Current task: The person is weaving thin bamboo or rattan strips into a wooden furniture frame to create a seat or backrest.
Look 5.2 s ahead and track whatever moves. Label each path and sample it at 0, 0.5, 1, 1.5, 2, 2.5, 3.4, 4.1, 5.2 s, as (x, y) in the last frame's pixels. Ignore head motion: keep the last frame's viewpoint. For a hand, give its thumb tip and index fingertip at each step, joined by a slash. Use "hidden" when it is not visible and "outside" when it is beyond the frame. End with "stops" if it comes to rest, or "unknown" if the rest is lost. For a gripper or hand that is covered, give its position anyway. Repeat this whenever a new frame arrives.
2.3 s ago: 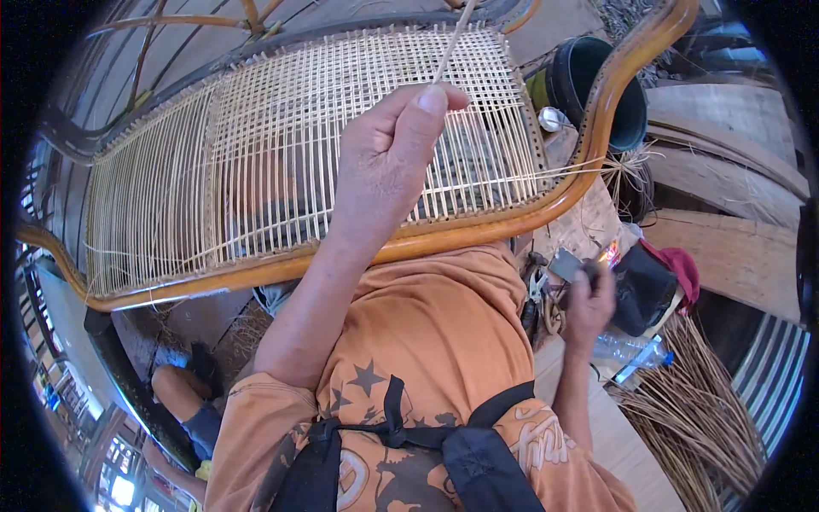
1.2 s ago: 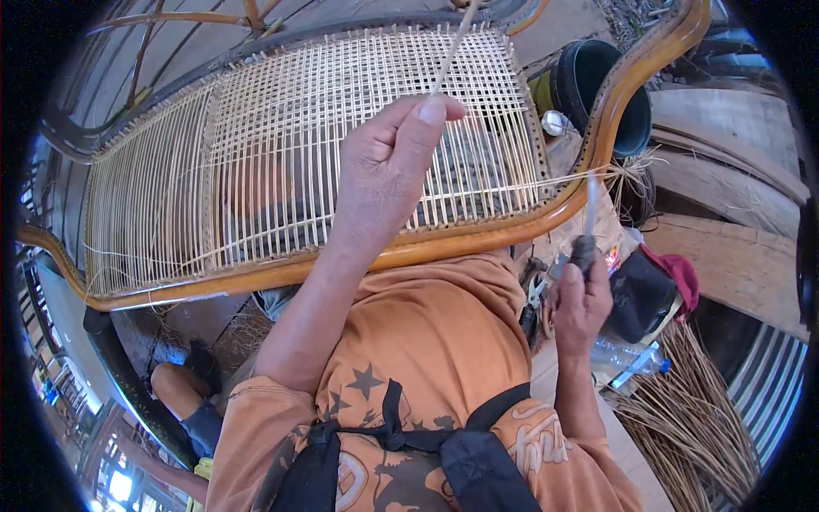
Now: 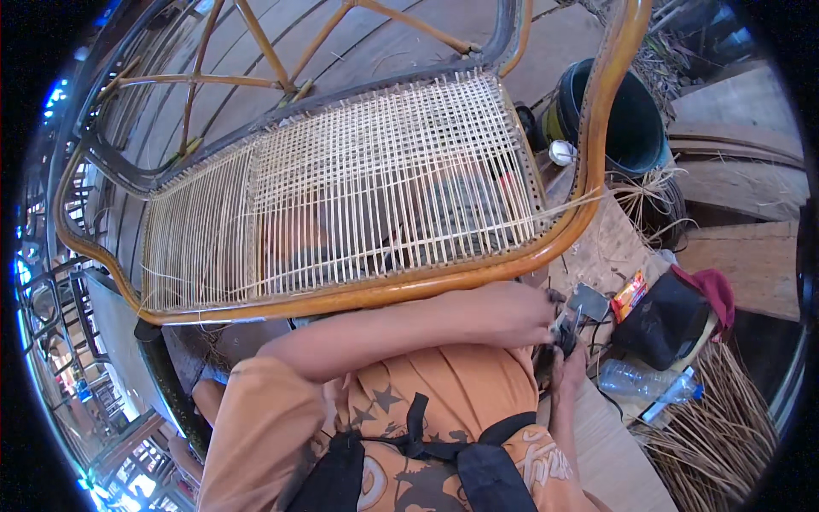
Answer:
small knife with black wrapped handle: (567, 332) (573, 327) (579, 323) (646, 286) (532, 185) (496, 161) (515, 183) (518, 179) (527, 174)
thin pale rattan strip: hidden (403, 199) (403, 199) (400, 217) (398, 219) (393, 228) (381, 211) (381, 200) (381, 192)
left hand: (542, 336)/(536, 324) (386, 261)/(384, 249) (356, 272)/(359, 260) (288, 236)/(283, 221) (259, 222)/(253, 227) (249, 222)/(247, 224) (469, 171)/(464, 166) (477, 167)/(475, 160) (494, 167)/(488, 162)
right hand: (560, 350)/(574, 340) (556, 223)/(557, 212) (571, 330)/(577, 325) (625, 304)/(633, 289) (546, 193)/(541, 177) (502, 160)/(511, 160) (522, 197)/(529, 186) (525, 189)/(532, 183) (533, 185)/(543, 177)

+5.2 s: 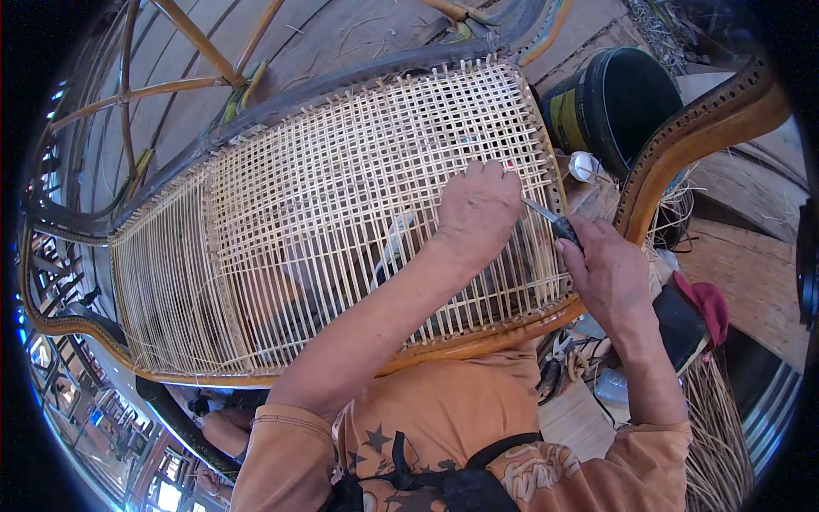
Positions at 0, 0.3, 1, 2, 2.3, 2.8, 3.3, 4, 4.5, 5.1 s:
small knife with black wrapped handle: (557, 223) (558, 216) hidden (581, 211) (578, 207) (567, 183) (533, 187) (498, 230) (504, 237) (443, 223)
thin pale rattan strip: (371, 242) (366, 244) (364, 222) (364, 222) (364, 222) (364, 222) (364, 222) (325, 270) (350, 251) (361, 250)
left hand: (511, 197)/(504, 192) (512, 196)/(506, 192) (533, 360)/(560, 308) (534, 351)/(559, 302) (535, 352)/(560, 302) (534, 353)/(559, 308) (520, 350)/(542, 301) (233, 283)/(220, 276) (227, 274)/(222, 271) (224, 272)/(225, 269)
right hand: (564, 242)/(574, 227) (567, 235)/(578, 216) (566, 212)/(587, 200) (586, 225)/(596, 213) (582, 218)/(594, 208) (576, 196)/(594, 188) (549, 211)/(569, 204) (522, 239)/(514, 213) (519, 239)/(534, 230) (471, 241)/(479, 229)

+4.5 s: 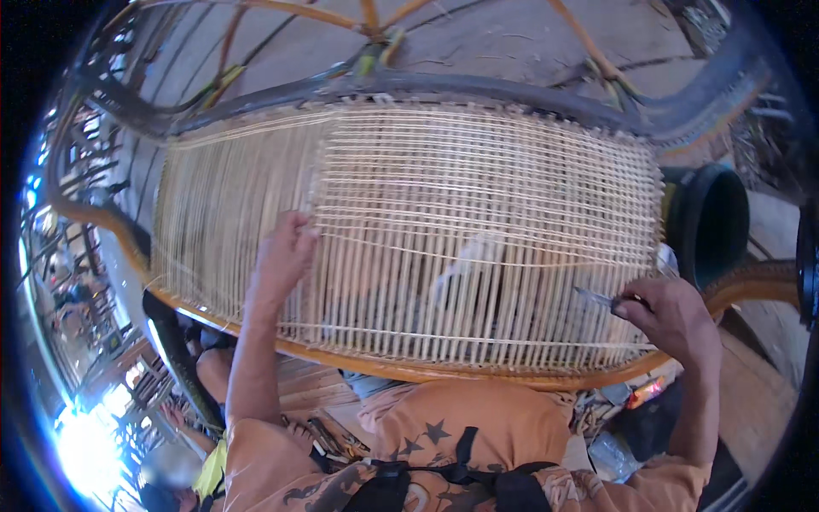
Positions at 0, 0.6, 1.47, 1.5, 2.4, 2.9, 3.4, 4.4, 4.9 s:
small knife with black wrapped handle: (609, 302) (573, 273) (591, 287) (591, 288) (612, 308) (620, 297) (623, 287) (580, 254) (559, 253)
thin pale rattan strip: (461, 259) (464, 259) (476, 259) (476, 260) (481, 258) (475, 258) (453, 243) stops
left hand: (313, 229)/(304, 223) (310, 227)/(308, 223) (558, 260)/(559, 256) (558, 260)/(559, 256) (577, 264)/(583, 260) (582, 273)/(585, 264) (580, 344)/(589, 292) (517, 287)/(498, 253) (515, 279)/(500, 243)
right hand: (622, 309)/(631, 305) (593, 300)/(597, 290) (594, 311)/(599, 293) (595, 312)/(600, 295) (612, 324)/(616, 312) (622, 314)/(625, 306) (624, 307)/(634, 297) (589, 273)/(604, 270) (569, 271)/(587, 265)

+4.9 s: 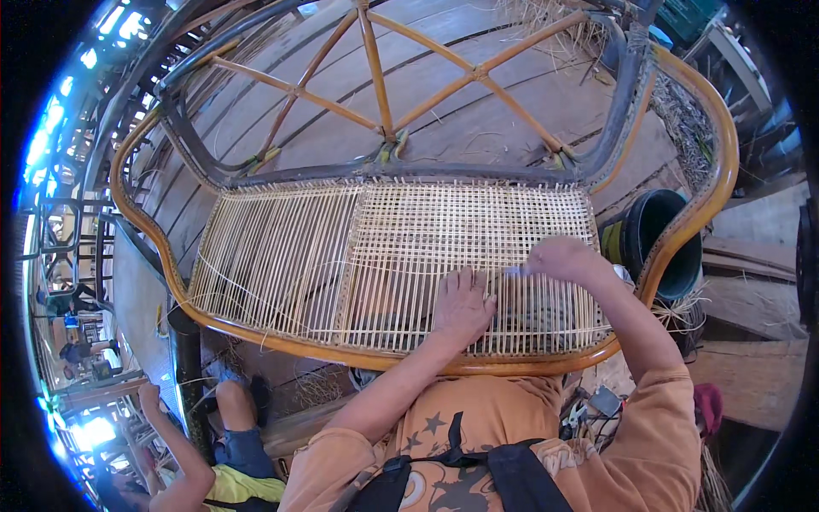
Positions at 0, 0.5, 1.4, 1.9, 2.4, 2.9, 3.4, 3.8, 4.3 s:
small knife with black wrapped handle: (520, 270) (546, 278) (503, 262) (479, 262) (474, 257) (452, 267) (431, 280) (426, 259) (412, 250)
thin pale rattan strip: (442, 273) (442, 273) (442, 273) (442, 273) (442, 273) (428, 269) (428, 263) (426, 258) (424, 249)
left hand: (493, 299)/(480, 274) (485, 318)/(472, 291) (495, 301)/(477, 276) (436, 293)/(422, 278) (432, 283)/(422, 271) (357, 267)/(347, 261) (359, 254)/(347, 257) stops
right hand: (528, 279)/(543, 278) (547, 273)/(558, 273) (514, 264)/(523, 261) (489, 267)/(490, 265) (484, 255)/(485, 254) (463, 272)/(465, 272) (440, 266)/(441, 267) (431, 260)/(432, 259) (422, 253)/(422, 251)

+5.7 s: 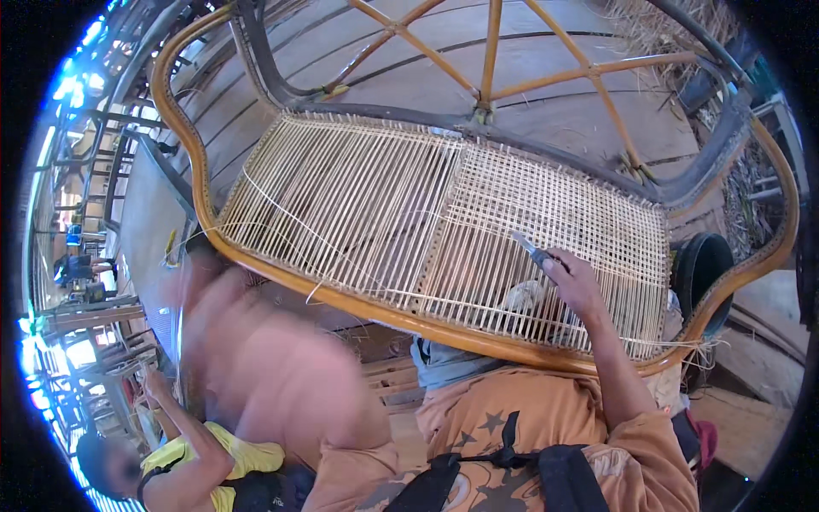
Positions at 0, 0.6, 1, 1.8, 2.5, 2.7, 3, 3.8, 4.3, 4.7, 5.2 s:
small knife with black wrapped handle: (536, 252) (506, 238) (507, 240) (618, 298) (640, 263) (626, 335) (607, 252) (601, 229) (599, 236) stops
metal hammer with black ribbed grip: hidden hidden hidden hidden hidden hidden hidden (650, 360) (638, 323) (639, 314) (642, 315)
left hand: (354, 268)/(301, 225) (482, 234)/(459, 200) (477, 235)/(459, 202) (547, 300)/(543, 275) (556, 303)/(556, 267) (624, 340)/(631, 297) (612, 272)/(608, 254) (622, 238)/(605, 234) (618, 246)/(602, 244) stops
right hand: (547, 262)/(544, 253) (516, 244)/(514, 255) (517, 242)/(514, 256) (628, 295)/(633, 302) (647, 271)/(651, 277) (648, 320)/(642, 320) (639, 388)/(634, 394) (651, 379)/(652, 376) (631, 325)/(632, 321) (634, 319)/(636, 315) (635, 321)/(637, 315)

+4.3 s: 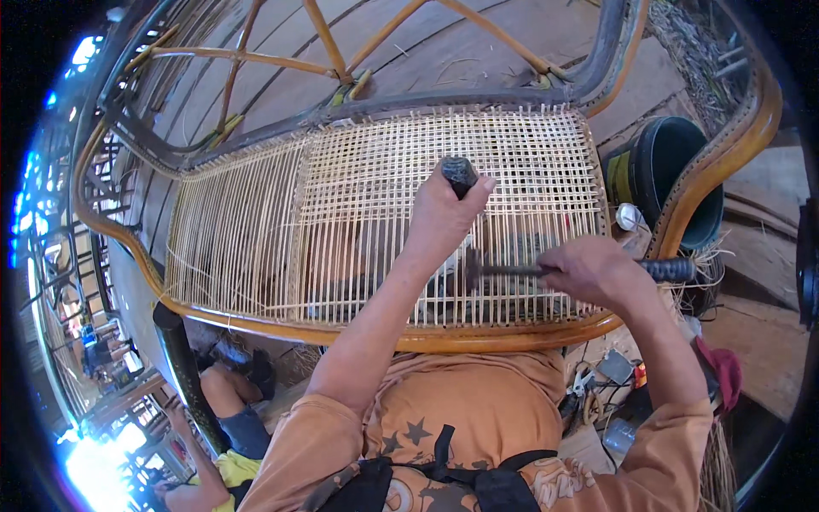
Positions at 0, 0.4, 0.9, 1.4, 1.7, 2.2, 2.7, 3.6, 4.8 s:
small knife with black wrapped handle: (461, 179) (458, 175) (467, 177) (491, 177) (496, 177) (503, 178) (286, 285) (414, 167) (426, 164)
metal hammer with black ribbed grip: (563, 270) (561, 259) (568, 258) (582, 271) (585, 260) (593, 255) (644, 310) (610, 270) (540, 237)
left hand: (492, 182)/(473, 186) (492, 177)/(473, 182) (500, 180)/(483, 185) (519, 181)/(498, 184) (523, 182)/(500, 182) (528, 182)/(510, 181) (300, 278)/(293, 264) (448, 176)/(433, 167) (456, 172)/(444, 165)
right hand: (551, 277)/(555, 269) (552, 268)/(558, 260) (557, 269)/(562, 259) (571, 283)/(574, 269) (570, 272)/(573, 258) (583, 269)/(588, 257) (630, 312)/(633, 294) (612, 288)/(617, 277) (522, 252)/(530, 243)

